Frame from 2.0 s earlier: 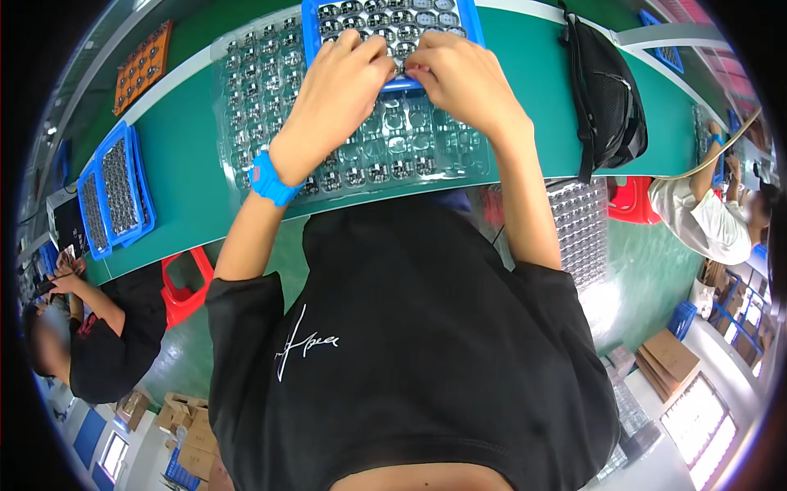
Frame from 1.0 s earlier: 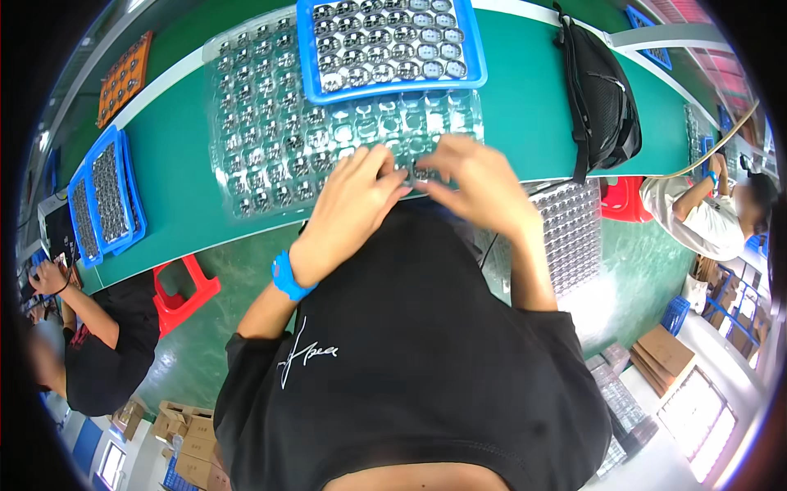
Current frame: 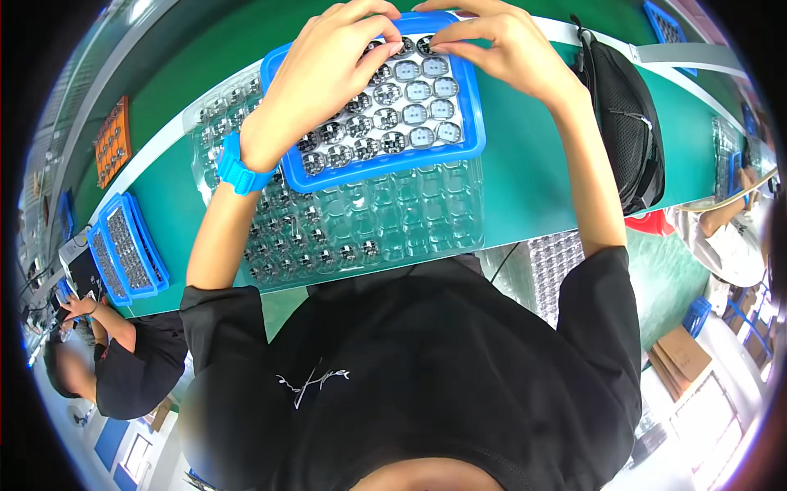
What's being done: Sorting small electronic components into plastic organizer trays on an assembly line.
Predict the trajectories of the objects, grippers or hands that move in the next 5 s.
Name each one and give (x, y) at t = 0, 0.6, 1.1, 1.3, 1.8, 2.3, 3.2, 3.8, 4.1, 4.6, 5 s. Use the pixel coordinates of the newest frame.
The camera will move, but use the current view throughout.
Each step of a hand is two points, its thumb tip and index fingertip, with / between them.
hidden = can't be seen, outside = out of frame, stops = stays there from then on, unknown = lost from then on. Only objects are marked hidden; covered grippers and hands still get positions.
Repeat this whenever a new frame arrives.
small round black circuit board: (348, 253) (348, 253) (348, 253) (352, 253) (385, 148) (414, 70) (412, 73) (417, 72) hidden hidden hidden
small round black circuit board: (370, 249) (370, 249) (370, 249) (373, 248) (440, 87) (432, 68) (432, 67) (436, 67) (427, 61) (431, 62) (434, 63)
left hand: (400, 47)/(394, 40) (406, 52)/(407, 44) (345, 212)/(338, 198) (354, 271)/(351, 259) (371, 155)/(369, 143) (417, 77)/(410, 67) (428, 80)/(431, 65) (413, 76)/(410, 62) (409, 76)/(403, 58) (245, 90)/(241, 73) (261, 79)/(255, 71)
right hand: (448, 52)/(442, 35) (441, 51)/(441, 36) (395, 234)/(400, 219) (382, 269)/(383, 253) (460, 92)/(452, 83) (455, 71)/(456, 61) (451, 71)/(452, 64) (454, 68)/(456, 61) (440, 65)/(440, 54) (261, 77)/(265, 57) (273, 71)/(275, 56)

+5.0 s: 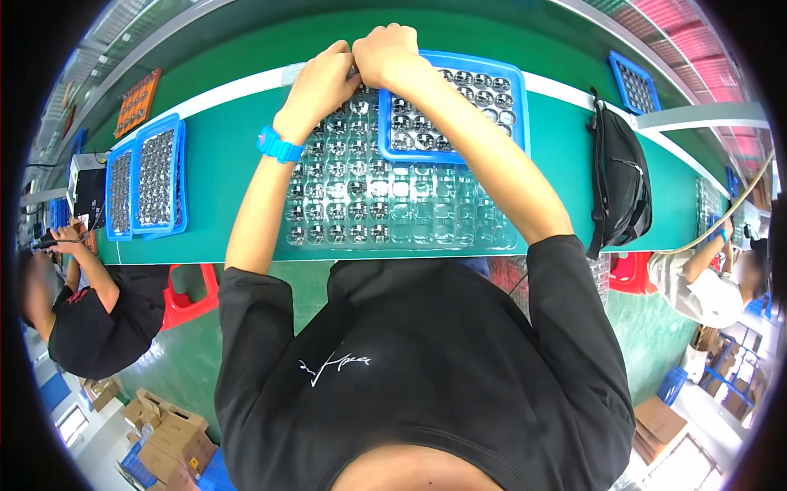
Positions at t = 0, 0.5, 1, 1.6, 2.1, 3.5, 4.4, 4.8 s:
small round black circuit board: (354, 76) (401, 56) (496, 115) (497, 116) hidden hidden hidden hidden
small round black circuit board: (364, 81) (422, 37) (507, 118) (504, 118) hidden hidden hidden hidden
small round black circuit board: hidden hidden hidden hidden hidden (517, 128) (501, 133) (499, 131)
left hand: (359, 72)/(355, 65) (390, 54)/(386, 50) (486, 121)/(486, 112) (488, 123)/(488, 114) (478, 107)/(475, 92) (476, 134)/(475, 124) (484, 137)/(481, 130) (481, 136)/(483, 127)
right hand: (368, 71)/(371, 61) (447, 33)/(446, 37) (517, 128)/(521, 119) (511, 126)/(514, 120) (510, 121)/(515, 113) (528, 132)/(531, 126) (521, 134)/(524, 137) (507, 135)/(506, 129)

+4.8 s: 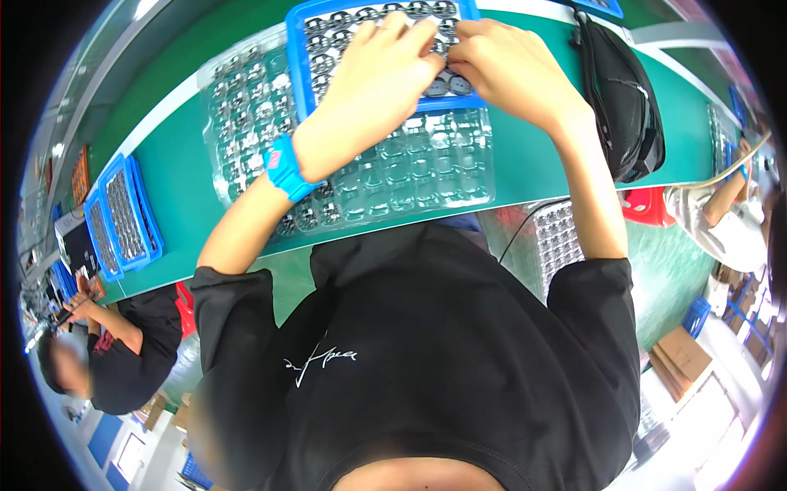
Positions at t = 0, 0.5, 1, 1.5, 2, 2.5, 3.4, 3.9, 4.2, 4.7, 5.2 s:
blue plastic tray of round parts: (595, 4) (595, 4) (595, 4) (595, 4) (595, 4) (595, 4) (595, 4) (595, 4) (595, 4) (595, 4) outside
small round black circuit board: hidden hidden hidden (283, 86) (225, 64) (417, 96) (437, 87) (441, 87) (439, 87) (436, 86) hidden
small round black circuit board: hidden hidden hidden (299, 81) (375, 76) (464, 83) (450, 86) (446, 86) (452, 83) (463, 87) hidden
left hand: (426, 73)/(428, 62) (430, 76)/(430, 73) (420, 73)/(413, 61) (281, 89)/(274, 74) (220, 69)/(217, 64) (404, 109)/(403, 101) (431, 95)/(429, 87) (423, 95)/(426, 87) (424, 96)/(429, 86) (282, 60)/(272, 58) (308, 78)/(304, 83)
right hand: (462, 65)/(460, 58) (464, 63)/(466, 55) (456, 64)/(458, 57) (287, 77)/(287, 63) (287, 64)/(293, 61) (480, 82)/(486, 72) (473, 85)/(473, 83) (474, 87)/(469, 84) (471, 91)/(467, 83) (531, 2)/outside outside

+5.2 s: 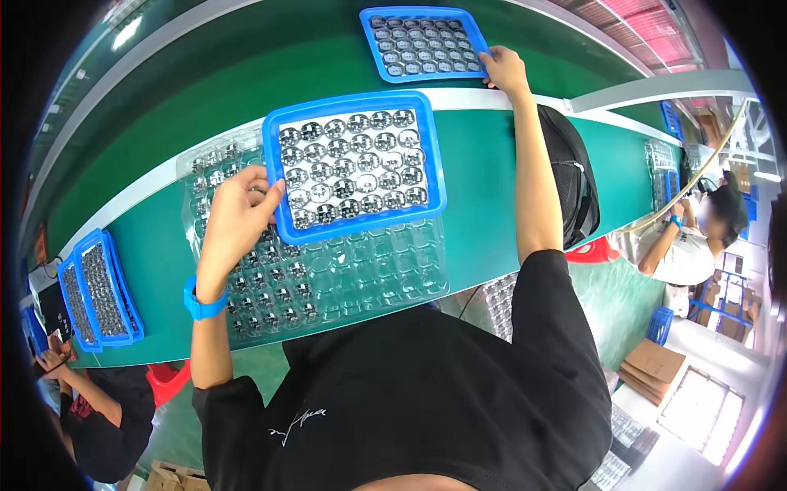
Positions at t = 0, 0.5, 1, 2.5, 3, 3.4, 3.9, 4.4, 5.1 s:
blue plastic tray of round parts: (353, 164) (306, 103) (289, 53) (232, 132) stops
blue plastic tray of round parts: (425, 44) (472, 33) (446, 110) (371, 154) stops
small round black circuit board: hidden hidden hidden (265, 144) (314, 112) (317, 112) (315, 114) stops
left hand: (282, 181)/(277, 183) (240, 118)/(237, 128) (237, 65)/(237, 72) (262, 144)/(256, 135) (305, 114)/(305, 104) (311, 110)/(311, 100) (308, 115)/(308, 103) (301, 120)/(304, 108) (302, 115)/(301, 104)
right hand: (479, 53)/(483, 54) (529, 52)/(531, 54) (520, 135)/(517, 132) (342, 116)/(346, 104) (346, 108)/(346, 99) (346, 108)/(345, 99) (346, 110)/(345, 100) (340, 106)/(339, 97) (340, 101)/(337, 94)

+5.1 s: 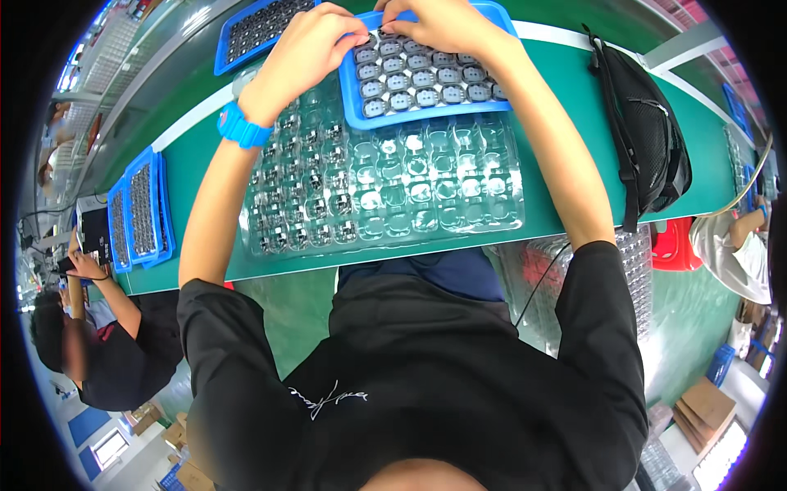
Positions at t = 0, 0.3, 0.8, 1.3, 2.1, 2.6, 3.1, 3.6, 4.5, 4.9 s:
small round black circuit board: hidden hidden hidden hidden hidden (314, 141) (362, 56) (375, 54) (373, 62) (368, 53)
small round black circuit board: hidden hidden hidden hidden hidden (325, 139) (392, 48) stops
left hand: (359, 38)/(359, 30) (365, 41)/(360, 35) (304, 41)/(305, 35) (238, 162)/(243, 157) (305, 146)/(298, 130) (315, 148)/(311, 140) (341, 63)/(338, 60) (362, 52)/(361, 49) (365, 52)/(354, 50) (317, 174)/(311, 153)
right hand: (397, 24)/(394, 20) (398, 25)/(394, 19) (395, 24)/(395, 20) (395, 23)/(398, 19) (386, 33)/(388, 23) (337, 129)/(338, 122) (402, 42)/(398, 33) (403, 44)/(398, 37) (397, 47)/(396, 40) (354, 164)/(354, 148)

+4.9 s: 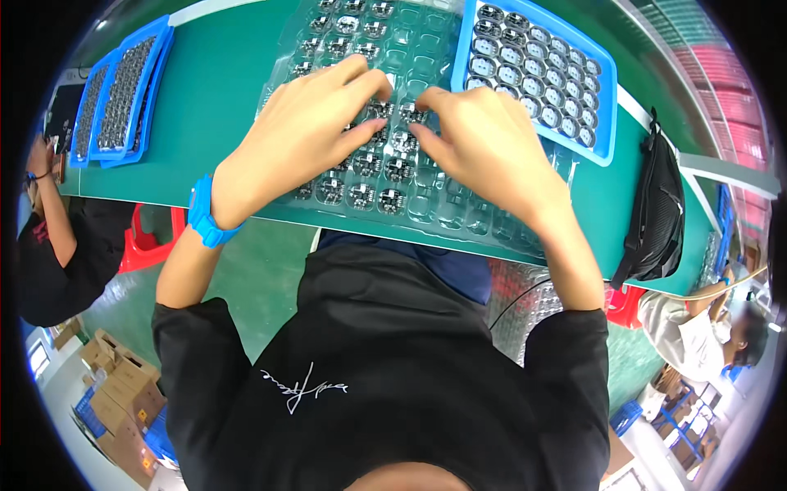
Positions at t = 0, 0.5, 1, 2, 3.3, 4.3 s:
small round black circuit board: (380, 110) (475, 50) (487, 47) stops
small round black circuit board: (413, 114) (515, 53) (510, 55) (504, 53) (512, 56) (512, 56)
left hand: (375, 121)/(381, 94) (471, 51)/(458, 44) (488, 45)/(486, 38) (489, 50)/(489, 41) (478, 57)/(473, 49) (479, 68)/(480, 56)
right hand: (420, 129)/(425, 112) (527, 61)/(525, 53) (527, 58)/(527, 52) (521, 58)/(519, 55) (514, 76)/(517, 69) (518, 76)/(522, 79)

